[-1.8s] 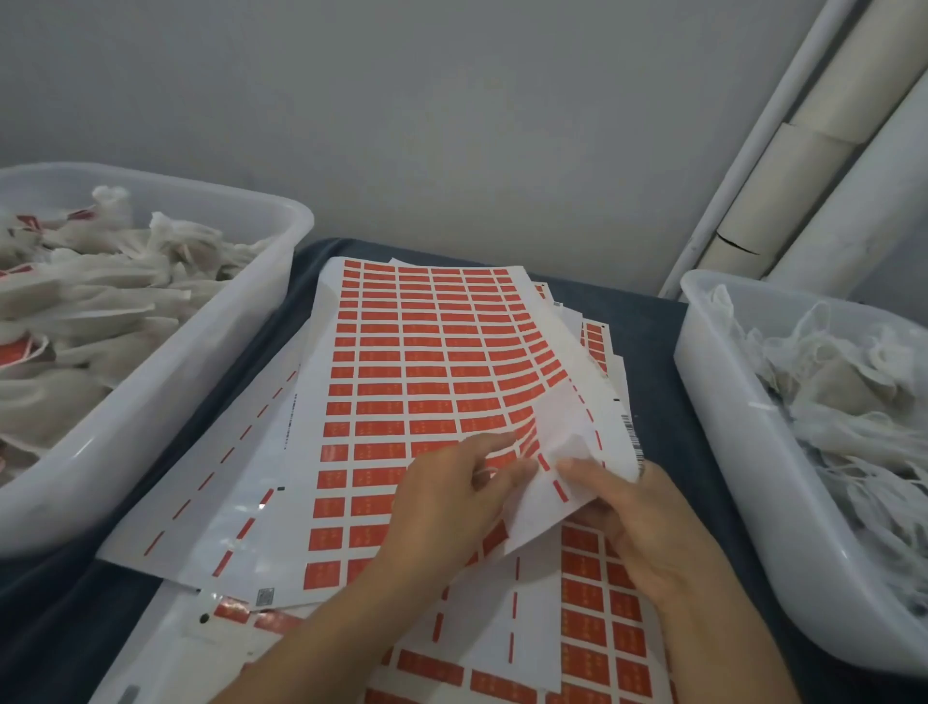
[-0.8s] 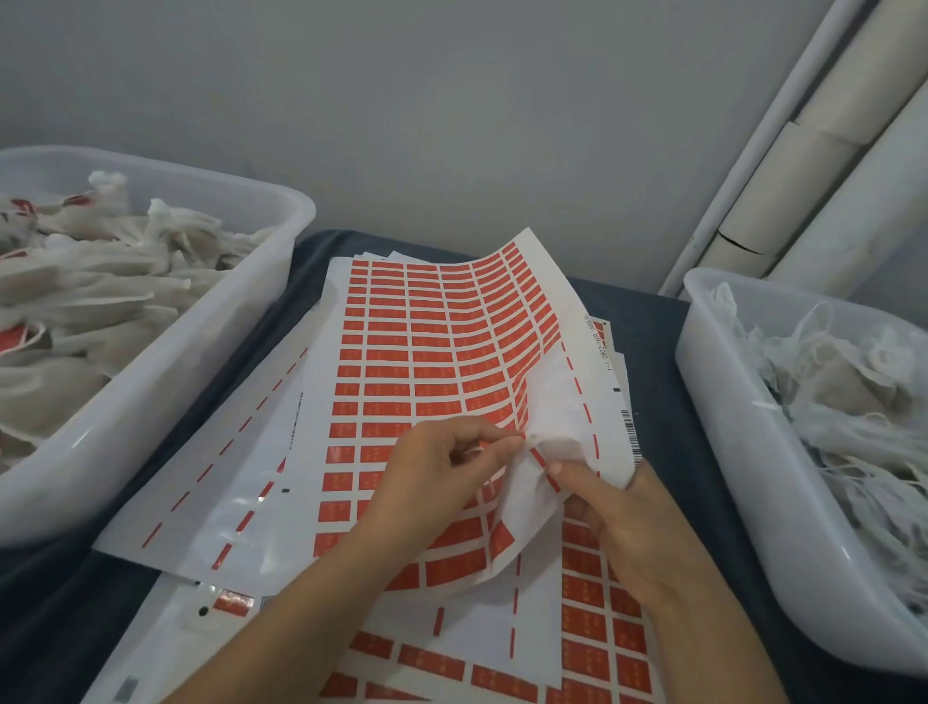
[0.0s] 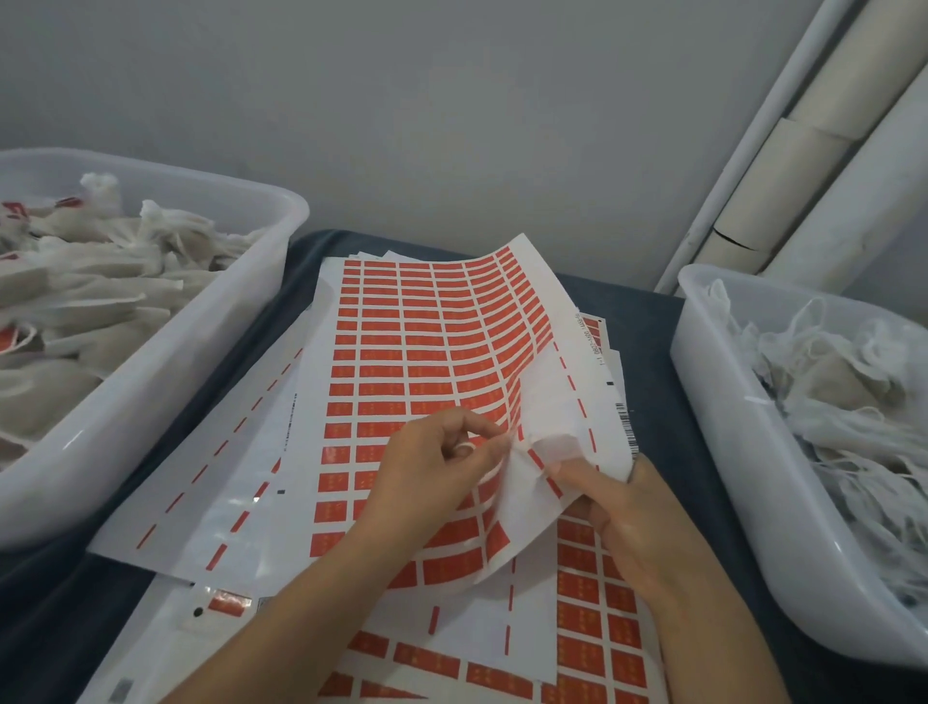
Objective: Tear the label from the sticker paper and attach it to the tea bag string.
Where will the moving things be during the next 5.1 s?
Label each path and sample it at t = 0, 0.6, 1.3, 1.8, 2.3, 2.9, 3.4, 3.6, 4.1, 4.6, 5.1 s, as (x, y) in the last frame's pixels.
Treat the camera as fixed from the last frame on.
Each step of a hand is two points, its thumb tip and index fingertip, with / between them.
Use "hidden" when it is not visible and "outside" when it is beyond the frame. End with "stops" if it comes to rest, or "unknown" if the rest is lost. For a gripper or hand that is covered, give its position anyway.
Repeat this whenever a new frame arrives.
red sticker label: (513, 431) (521, 422) (554, 369) (534, 385) (586, 368) (517, 461) (525, 459) (524, 460) (508, 441) (518, 442) (527, 451)
white tea bag with string: hidden (433, 501) (466, 455) hidden hidden (426, 525) (427, 526) (428, 526) (427, 511) (433, 513) (435, 522)
left hand: (512, 431)/(507, 438) (511, 413)/(511, 396) (469, 396)/(508, 383) (485, 424)/(526, 399) (521, 454)/(525, 463) (508, 445)/(515, 459) (517, 449)/(522, 460) (517, 440)/(520, 459) (511, 428)/(512, 456) (518, 434)/(518, 463) (529, 446)/(535, 466)
right hand: (548, 452)/(558, 436) (615, 408)/(599, 419) (508, 452)/(541, 384) (494, 470)/(527, 393) (536, 445)/(578, 382) (537, 453)/(518, 445) (540, 452)/(528, 445) (533, 453)/(527, 445) (569, 415)/(541, 412) (546, 442)/(536, 438) (539, 448)/(549, 421)

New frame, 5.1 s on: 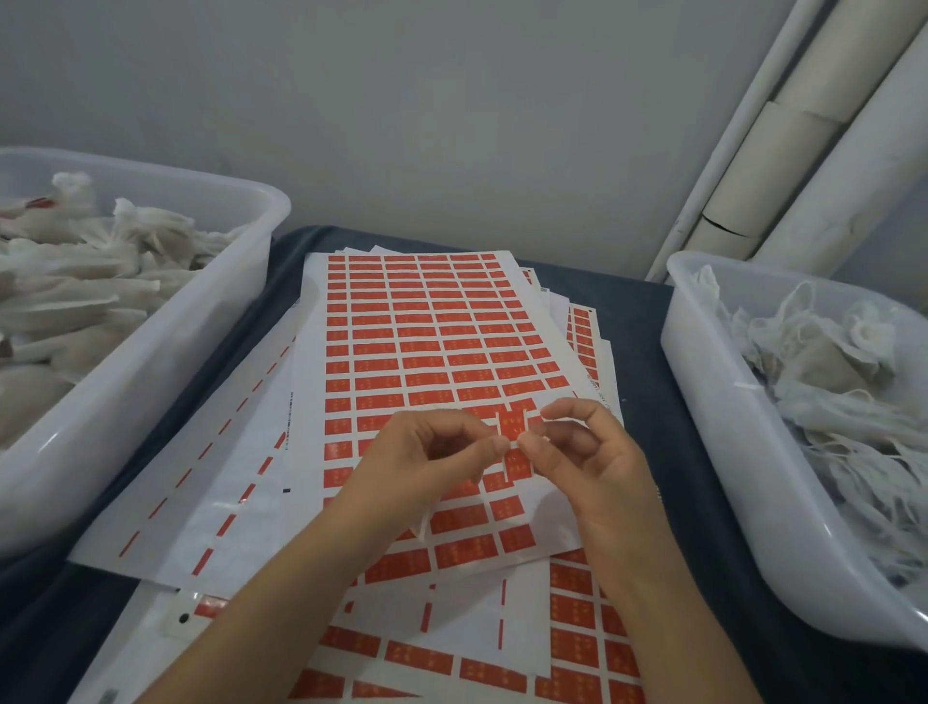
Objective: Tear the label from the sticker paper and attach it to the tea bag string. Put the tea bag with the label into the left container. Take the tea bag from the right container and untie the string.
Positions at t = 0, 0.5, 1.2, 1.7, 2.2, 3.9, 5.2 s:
red sticker label: (515, 444) (523, 443) (506, 415) (513, 423) (516, 425) hidden hidden
white tea bag with string: (422, 520) (433, 524) (448, 530) (452, 534) (454, 535) hidden hidden
left hand: (516, 439)/(523, 459) (520, 467)/(525, 423) (494, 415)/(511, 411) (500, 424)/(519, 424) (501, 422)/(524, 424) unknown
right hand: (527, 441)/(537, 413) (530, 441)/(543, 405) (513, 447)/(512, 422) stops

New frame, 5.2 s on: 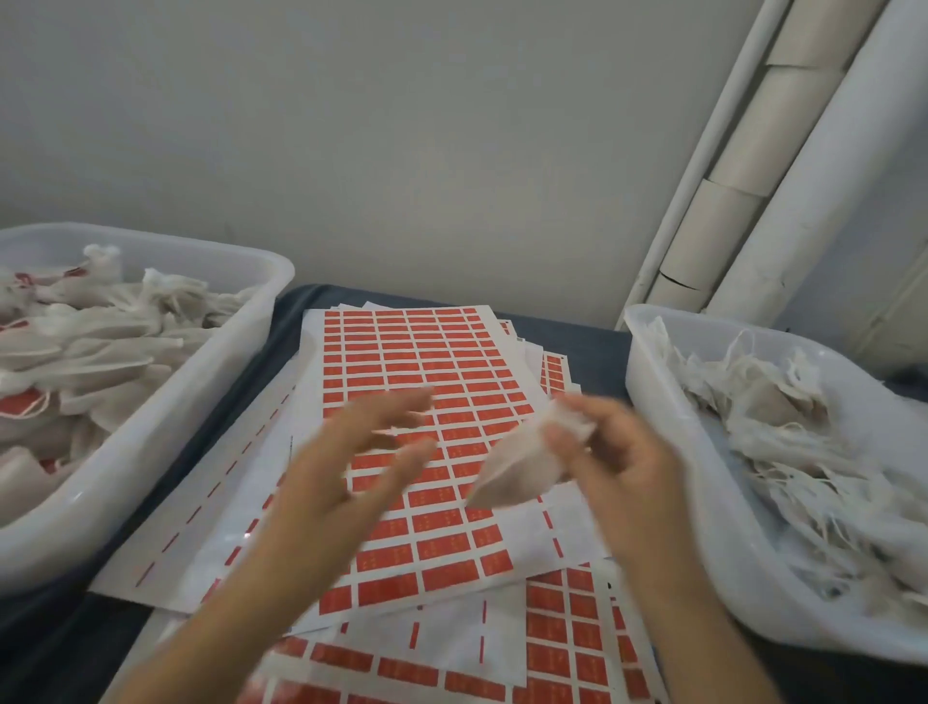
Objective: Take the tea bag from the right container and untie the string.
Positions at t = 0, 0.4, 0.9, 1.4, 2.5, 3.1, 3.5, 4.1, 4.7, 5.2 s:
white tea bag with string: hidden (447, 509) (441, 504) (442, 508) (450, 544) (450, 495) (405, 470) (465, 535) (478, 538) (472, 534)

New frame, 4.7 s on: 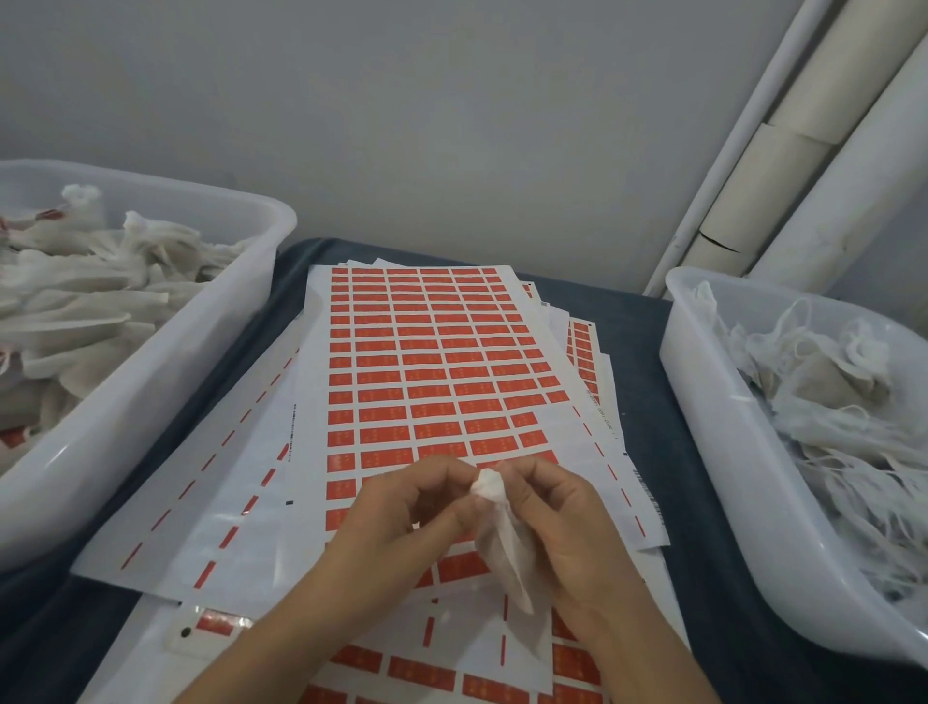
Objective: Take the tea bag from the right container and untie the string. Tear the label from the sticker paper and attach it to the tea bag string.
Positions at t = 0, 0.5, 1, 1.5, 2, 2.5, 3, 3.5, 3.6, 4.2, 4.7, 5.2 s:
sticker sheet with red labels: (445, 408) (445, 408) (445, 408) (445, 408) (445, 408) (445, 408) (445, 408) (444, 408) (444, 409) (437, 410) (432, 413) (428, 419)
white tea bag with string: (503, 534) (497, 529) (504, 522) (500, 523) (501, 521) (500, 517) (409, 538) (436, 512) (435, 512) (371, 516) hidden hidden
red sticker label: hidden hidden hidden hidden hidden hidden (516, 466) (516, 466) (516, 466) (502, 463) stops
left hand: (491, 506)/(498, 492) (479, 483)/(467, 443) (450, 428)/(407, 365) (489, 498)/(483, 472) (486, 495)/(488, 487) (424, 448)/(414, 457) (438, 445)/(458, 415) (499, 509)/(508, 464) (503, 501)/(508, 464) (523, 465)/(518, 432) (510, 480)/(513, 462) (504, 499)/(506, 486)
right hand: (499, 476)/(473, 478) (483, 488)/(452, 474) (498, 479)/(459, 464) (482, 475)/(456, 462) (493, 476)/(463, 466) (488, 489)/(473, 435) (588, 456)/(614, 426) (566, 462)/(631, 419) (557, 464)/(605, 432) (525, 480)/(542, 456) stops

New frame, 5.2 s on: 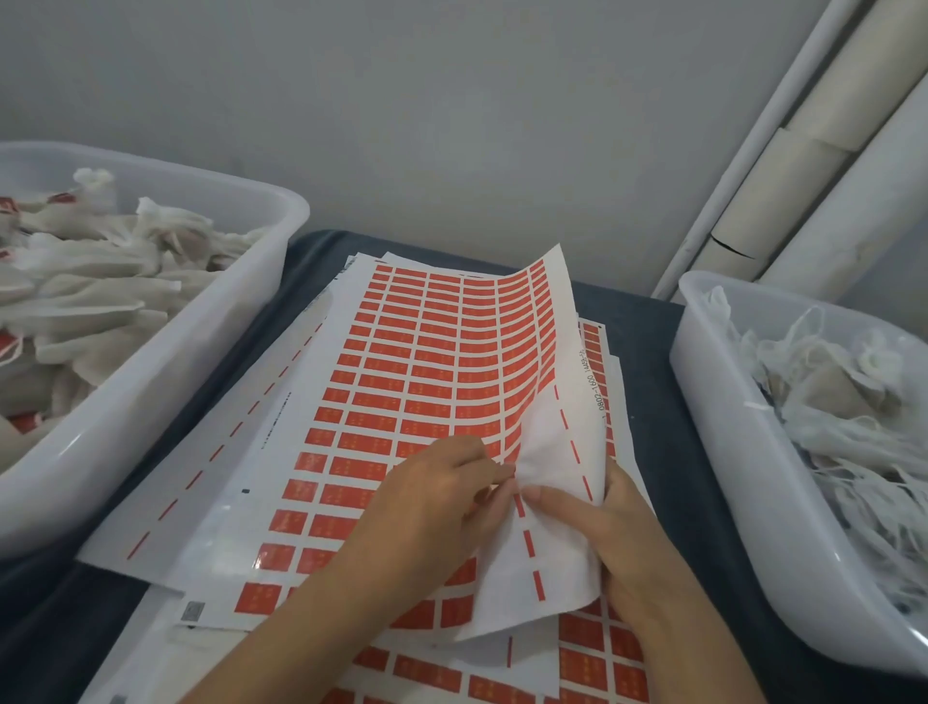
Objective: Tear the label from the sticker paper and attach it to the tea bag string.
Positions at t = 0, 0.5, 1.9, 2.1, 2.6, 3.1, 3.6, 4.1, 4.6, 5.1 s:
white tea bag with string: hidden hidden hidden hidden hidden (440, 475) (443, 476) (443, 475) (438, 514) hidden
red sticker label: (509, 467) (461, 410) (596, 371) (613, 367) (538, 456) (519, 480) (520, 479) (517, 474) (507, 454) (514, 466)
left hand: (515, 499)/(517, 486) (449, 395)/(450, 400) (501, 433)/(554, 433) (525, 449)/(538, 441) (508, 452)/(512, 462) (506, 464)/(515, 471) (513, 464)/(516, 481) (512, 462)/(520, 472) (505, 440)/(501, 470) (510, 456)/(507, 474)
right hand: (531, 483)/(552, 454) (563, 490)/(578, 424) (510, 482)/(556, 401) (533, 471)/(577, 400) (541, 453)/(527, 430) (528, 482)/(521, 483) (521, 486)/(523, 483) (528, 483)/(525, 466) (528, 479)/(519, 448) (538, 472)/(526, 462)

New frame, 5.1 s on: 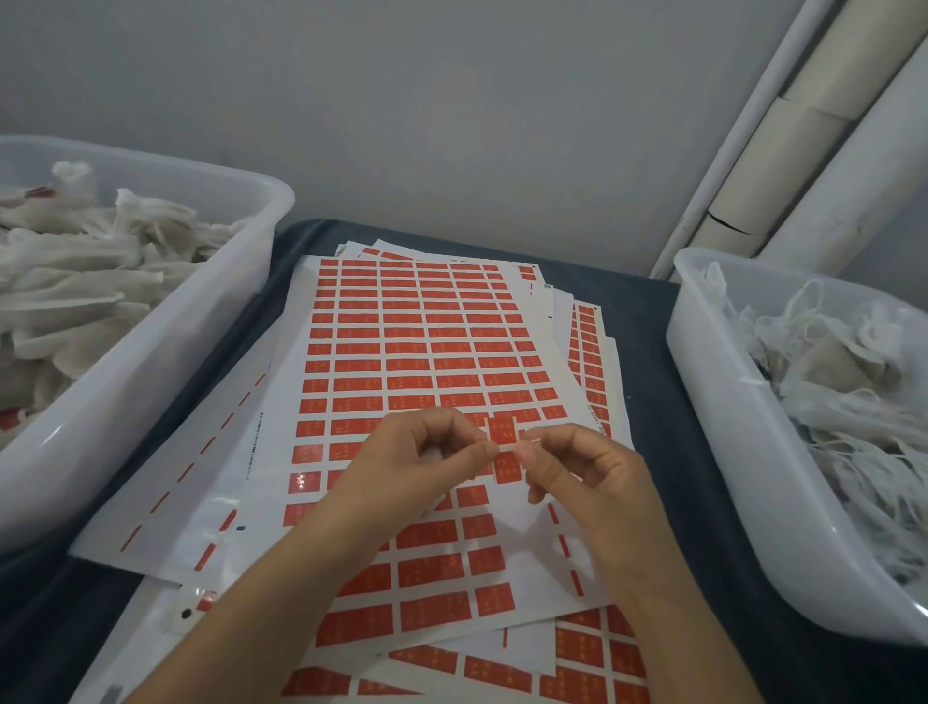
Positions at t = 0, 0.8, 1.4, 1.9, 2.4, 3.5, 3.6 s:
red sticker label: (505, 449) (512, 449) (515, 452) (514, 453) (507, 427) (517, 435) (517, 435)
left hand: (501, 438)/(498, 457) (509, 466)/(522, 417) (502, 463)/(531, 405) (517, 465)/(528, 438) (506, 435)/(529, 423) stops
right hand: (528, 453)/(517, 444) (528, 457)/(524, 458) (531, 458)/(529, 461) (510, 447)/(533, 451) (523, 455)/(517, 429) (531, 450)/(523, 440) (530, 449)/(525, 438)

